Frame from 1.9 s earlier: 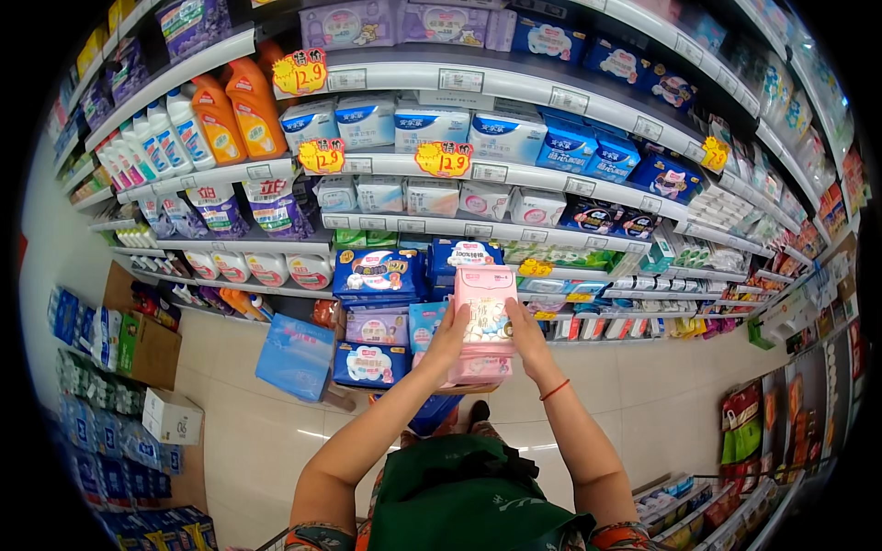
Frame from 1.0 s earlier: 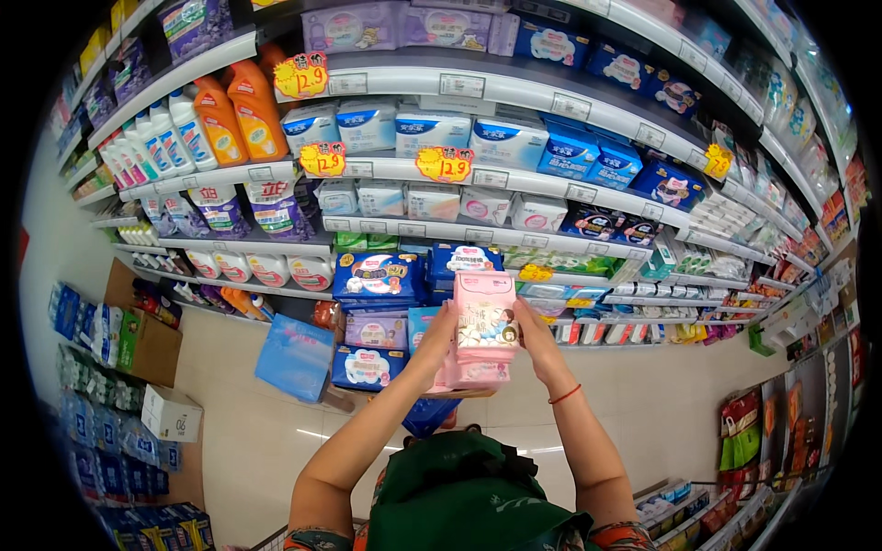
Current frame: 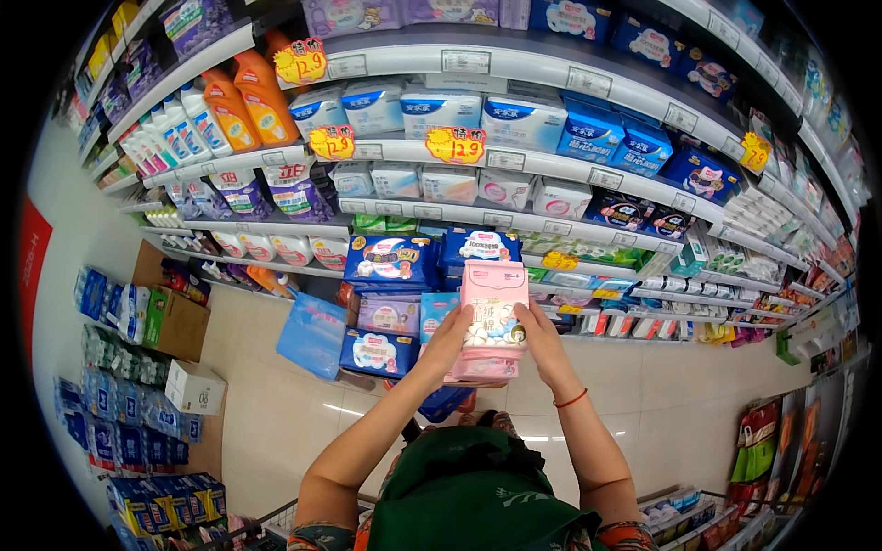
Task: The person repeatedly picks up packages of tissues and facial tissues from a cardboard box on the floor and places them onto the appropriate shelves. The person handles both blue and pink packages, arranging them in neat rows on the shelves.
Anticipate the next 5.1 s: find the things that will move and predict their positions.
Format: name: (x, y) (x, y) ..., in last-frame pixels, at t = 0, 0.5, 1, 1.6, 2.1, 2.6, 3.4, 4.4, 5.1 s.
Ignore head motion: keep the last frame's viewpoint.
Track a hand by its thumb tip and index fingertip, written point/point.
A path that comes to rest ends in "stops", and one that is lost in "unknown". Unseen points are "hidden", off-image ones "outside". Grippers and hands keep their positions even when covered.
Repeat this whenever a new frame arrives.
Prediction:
pink tissue pack with cartoon print: (493, 306) (480, 311) (432, 337) stops
left hand: (467, 305)/(473, 307) (457, 310)/(460, 306) (410, 339)/(417, 332) (424, 334)/(418, 314) (422, 347)/(418, 317) (417, 348)/(421, 322) (440, 352)/(439, 318) (363, 282)/(368, 244) (365, 248)/(372, 208)
right hand: (518, 305)/(514, 296) (505, 310)/(504, 300) (448, 344)/(462, 320) (444, 346)/(460, 317) (432, 349)/(439, 325) (422, 345)/(428, 322) (446, 335)/(448, 316) (363, 265)/(372, 245) (366, 232)/(374, 210)

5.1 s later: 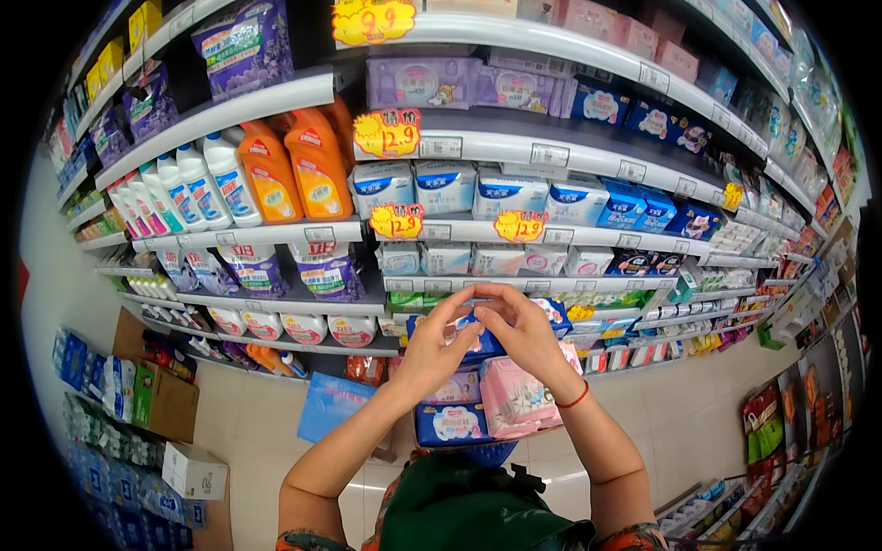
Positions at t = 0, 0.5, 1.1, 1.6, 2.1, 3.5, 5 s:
dark blue 420 tissue pack: (462, 331) (462, 331) (451, 337) (443, 326) (522, 303) (694, 226) (703, 145)
left hand: (476, 326)/(471, 288) (447, 354)/(437, 330) (424, 354)/(406, 339) (414, 350)/(392, 334) (487, 338)/(462, 308) (657, 239)/(652, 207) (680, 146)/(669, 124)
right hand: (479, 312)/(475, 290) (475, 340)/(485, 326) (470, 344)/(488, 344) (468, 336)/(483, 317) (557, 337)/(576, 307) (708, 275)/(726, 247) (723, 165)/(721, 158)

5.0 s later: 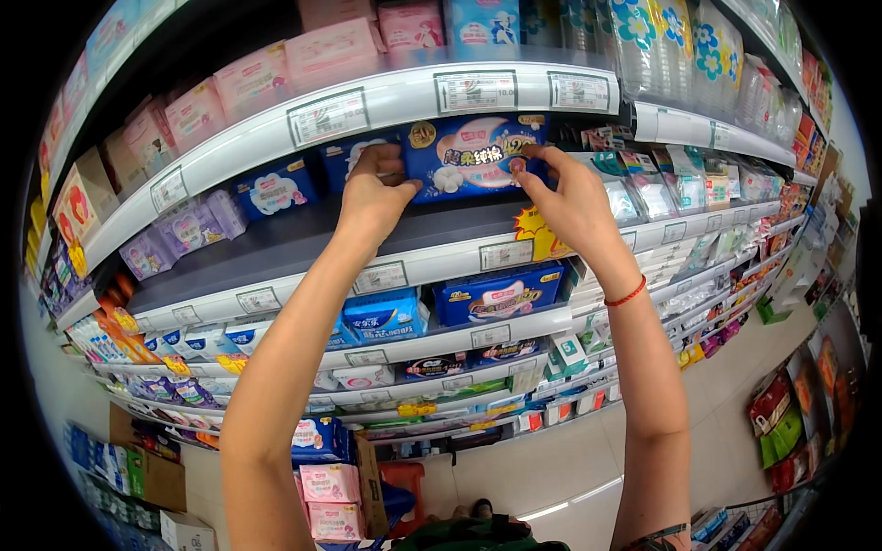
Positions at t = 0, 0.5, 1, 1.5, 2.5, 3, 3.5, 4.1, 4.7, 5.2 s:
dark blue 420 tissue pack: (238, 462) (238, 462) (238, 462) (238, 462) (238, 462) (238, 462) (261, 454) (272, 451) (252, 447) (219, 436)
left hand: (418, 183)/(399, 153) (432, 177)/(413, 152) (434, 176)/(413, 152) (428, 223)/(424, 181) (249, 461)/(250, 444) (257, 468)/(257, 455) (263, 465)/(251, 450) (270, 466)/(256, 451) (252, 460)/(241, 452) (228, 449)/(213, 436)
right hand: (524, 174)/(532, 158) (526, 162)/(528, 153) (528, 159)/(532, 147) (458, 221)/(456, 182) (253, 463)/(246, 439) (259, 464)/(270, 445) (275, 459)/(295, 443) (284, 458)/(313, 437) (267, 455)/(291, 428) (254, 449)/(269, 416)

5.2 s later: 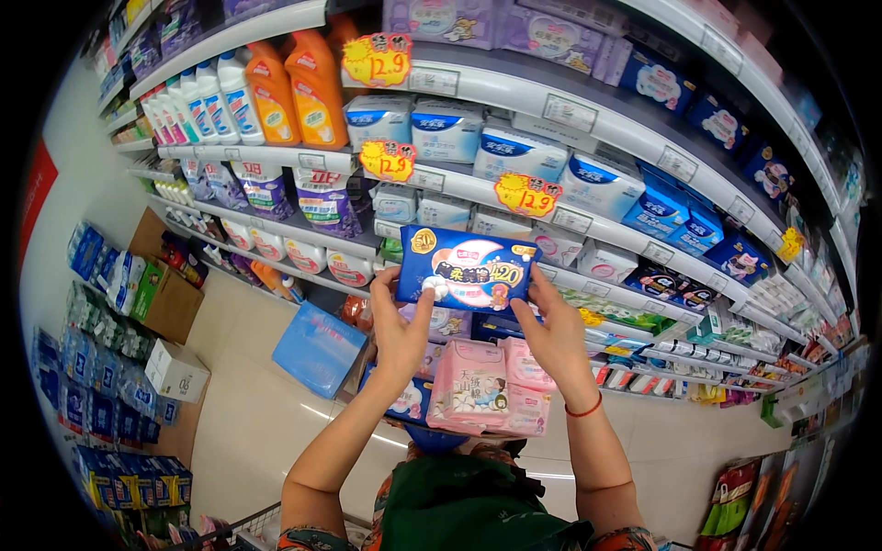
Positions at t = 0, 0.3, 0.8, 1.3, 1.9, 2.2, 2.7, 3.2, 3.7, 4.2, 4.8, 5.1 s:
dark blue 420 tissue pack: (467, 273) (551, 261) (688, 259) (756, 250) (785, 215) (787, 192) (783, 175) (777, 187) stops
left hand: (428, 293)/(400, 271) (497, 281)/(468, 247) (632, 276)/(613, 227) (713, 256)/(701, 209) (752, 214)/(741, 174) (754, 186)/(743, 154) (755, 163)/(743, 131) (747, 183)/(740, 146) (741, 180)/(738, 146) (757, 192)/(751, 153) (749, 235)/(753, 197) (693, 245)/(693, 202)
right hand: (511, 303)/(537, 268) (589, 307)/(617, 270) (702, 316)/(728, 285) (758, 302)/(779, 278) (788, 256)/(801, 240) (794, 228)/(805, 212) (794, 209)/(799, 189) (791, 213)/(791, 202) (789, 211)/(787, 200) (798, 223)/(797, 210) (764, 239)/(760, 213) (712, 245)/(702, 215)

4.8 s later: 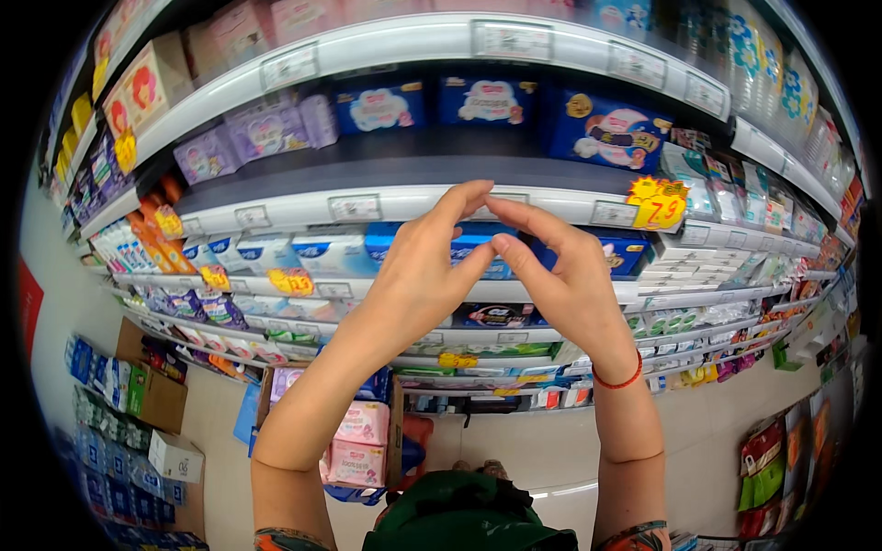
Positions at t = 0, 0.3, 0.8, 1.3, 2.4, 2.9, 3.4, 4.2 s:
left hand: (489, 244)/(487, 186) (375, 298)/(371, 246) (278, 361)/(279, 327) (265, 410)/(266, 386) (287, 421)/(289, 401) (305, 402)/(305, 370) (352, 358)/(355, 305) (563, 183)/(543, 128)
right hand: (500, 245)/(498, 205) (375, 296)/(373, 260) (273, 362)/(274, 337) (263, 410)/(263, 393) (276, 423)/(277, 411) (295, 402)/(297, 382) (353, 357)/(354, 322) (620, 192)/(630, 159)

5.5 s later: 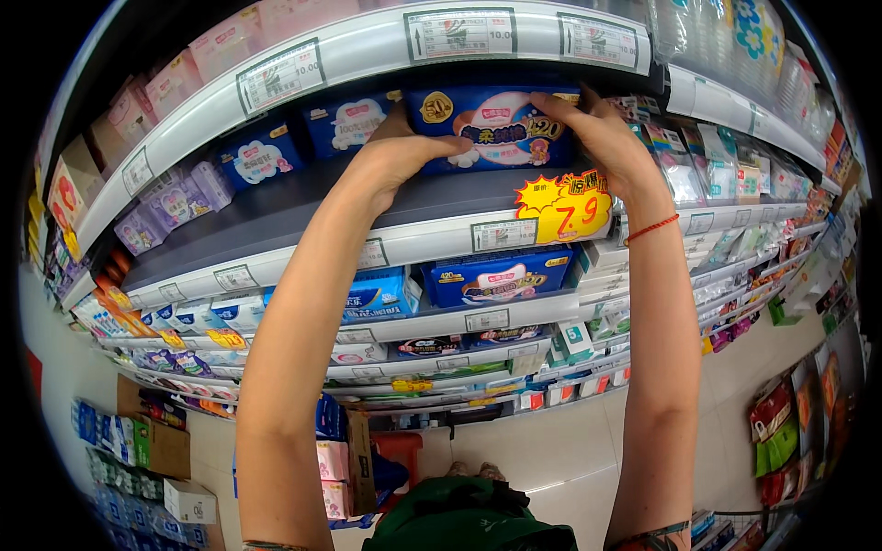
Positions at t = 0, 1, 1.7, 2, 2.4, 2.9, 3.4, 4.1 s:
dark blue 420 tissue pack: (496, 129) (495, 129) (496, 138) (508, 145) (517, 149) stops
left hand: (473, 148)/(433, 117) (471, 144)/(450, 124) (487, 156)/(461, 157) (480, 176)/(457, 151) (497, 180)/(461, 153) (467, 172)/(437, 150) (467, 230)/(432, 177) (286, 387)/(284, 330)
right hand: (535, 102)/(558, 94) (545, 68)/(531, 79) (538, 83)/(526, 114) (556, 90)/(542, 123) (562, 107)/(552, 136) (560, 138)/(577, 133) (521, 233)/(566, 173) (279, 395)/(295, 327)

